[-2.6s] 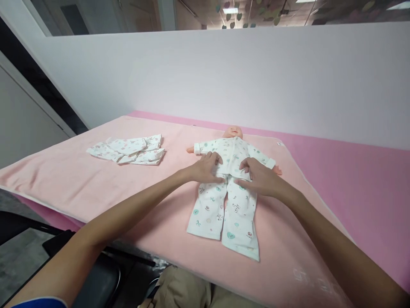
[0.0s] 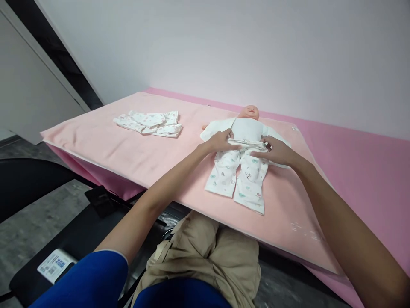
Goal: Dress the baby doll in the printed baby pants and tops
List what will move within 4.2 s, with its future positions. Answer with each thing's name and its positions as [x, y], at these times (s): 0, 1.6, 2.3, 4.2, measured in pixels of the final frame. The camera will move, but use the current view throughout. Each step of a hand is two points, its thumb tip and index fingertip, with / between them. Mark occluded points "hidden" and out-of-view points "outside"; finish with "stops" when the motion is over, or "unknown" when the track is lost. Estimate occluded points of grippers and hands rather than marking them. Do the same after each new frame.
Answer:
green-print baby pants: [239, 169] [235, 191] [236, 191] hidden
left hand: [241, 147]/[232, 140] [227, 184]/[227, 155] [223, 194]/[225, 161] [264, 124]/[238, 118]
right hand: [250, 152]/[261, 148] [247, 189]/[252, 170] unknown

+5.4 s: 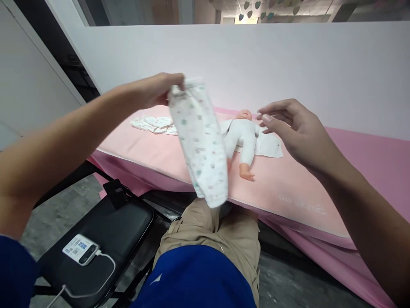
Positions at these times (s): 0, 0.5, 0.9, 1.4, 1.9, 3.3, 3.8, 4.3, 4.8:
baby doll: [242, 134] [242, 134] [242, 134] [239, 133] [239, 137] [240, 138] [251, 135] [252, 135] [243, 136]
green-print baby pants: [200, 141] [140, 147] [139, 146] stops
green-print baby top: [266, 144] [266, 144] [266, 144] [222, 130] [223, 132] [226, 136] [231, 137] [233, 137] [228, 139]
left hand: [190, 86]/[186, 98] [124, 130]/[111, 139] unknown
right hand: [263, 119]/[263, 114] [262, 142]/[262, 147] [254, 150]/[254, 155] [238, 135]/[242, 127] [232, 126]/[233, 122] [231, 126]/[234, 120] [246, 120]/[249, 115] [249, 120]/[252, 116] [235, 123]/[236, 118]

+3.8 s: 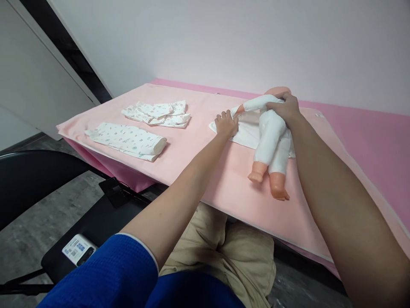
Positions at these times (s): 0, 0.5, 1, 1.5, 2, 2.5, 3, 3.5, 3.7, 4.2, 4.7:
baby doll: [274, 127] [275, 127] [262, 128] [265, 125] [263, 134] [264, 134] [259, 129] stops
green-print baby top: [247, 131] [249, 130] [243, 132] [295, 134] [297, 135] [295, 136] [287, 136] [287, 137] [287, 137] [298, 136] [274, 125]
left hand: [236, 116]/[231, 112] [234, 117]/[230, 116] [240, 117]/[231, 116] [248, 112]/[248, 116] [286, 130]/[282, 124] [284, 123]/[283, 115] [277, 116]/[278, 105] [275, 116]/[276, 106] [273, 114]/[275, 105] [277, 116]/[279, 106] [232, 119]/[228, 114]
right hand: [268, 105]/[273, 98] [273, 105]/[277, 99] [253, 110]/[254, 103] [287, 125]/[285, 121] [292, 126]/[290, 124] [292, 130]/[294, 127] [296, 135]/[299, 128] [290, 132]/[298, 127] [292, 132]/[298, 129] [302, 130]/[310, 122] [286, 128]/[292, 129]

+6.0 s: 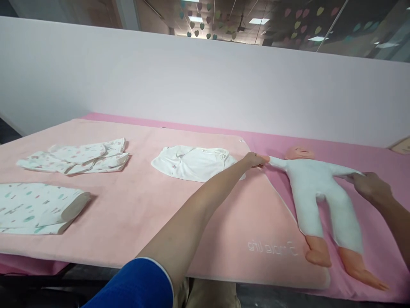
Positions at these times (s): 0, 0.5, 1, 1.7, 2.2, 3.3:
baby doll: [314, 181] [323, 187] [316, 179] stops
left hand: [266, 165]/[264, 161] [265, 165]/[263, 164] [156, 158]/[155, 154] [181, 145]/[188, 149] [184, 143]/[186, 142] [162, 144]/[168, 138]

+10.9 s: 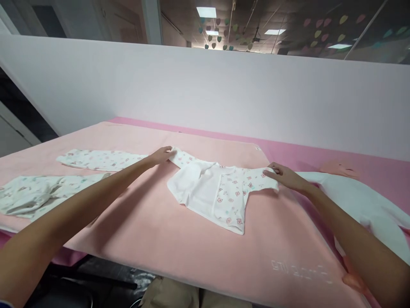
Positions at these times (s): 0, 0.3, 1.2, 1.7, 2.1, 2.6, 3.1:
pink-print baby top: [211, 190] [211, 175] [212, 177] stops
left hand: [179, 152]/[173, 155] [171, 143]/[169, 147] [178, 176]/[168, 179] [194, 174]/[188, 170] [194, 194]/[190, 192] [190, 193]/[194, 196] [192, 193]/[191, 195]
right hand: [263, 172]/[269, 175] [261, 162]/[266, 163] [203, 201]/[199, 192] [195, 193]/[191, 191] [209, 174]/[211, 177] [190, 163]/[197, 165] [212, 157]/[215, 165]

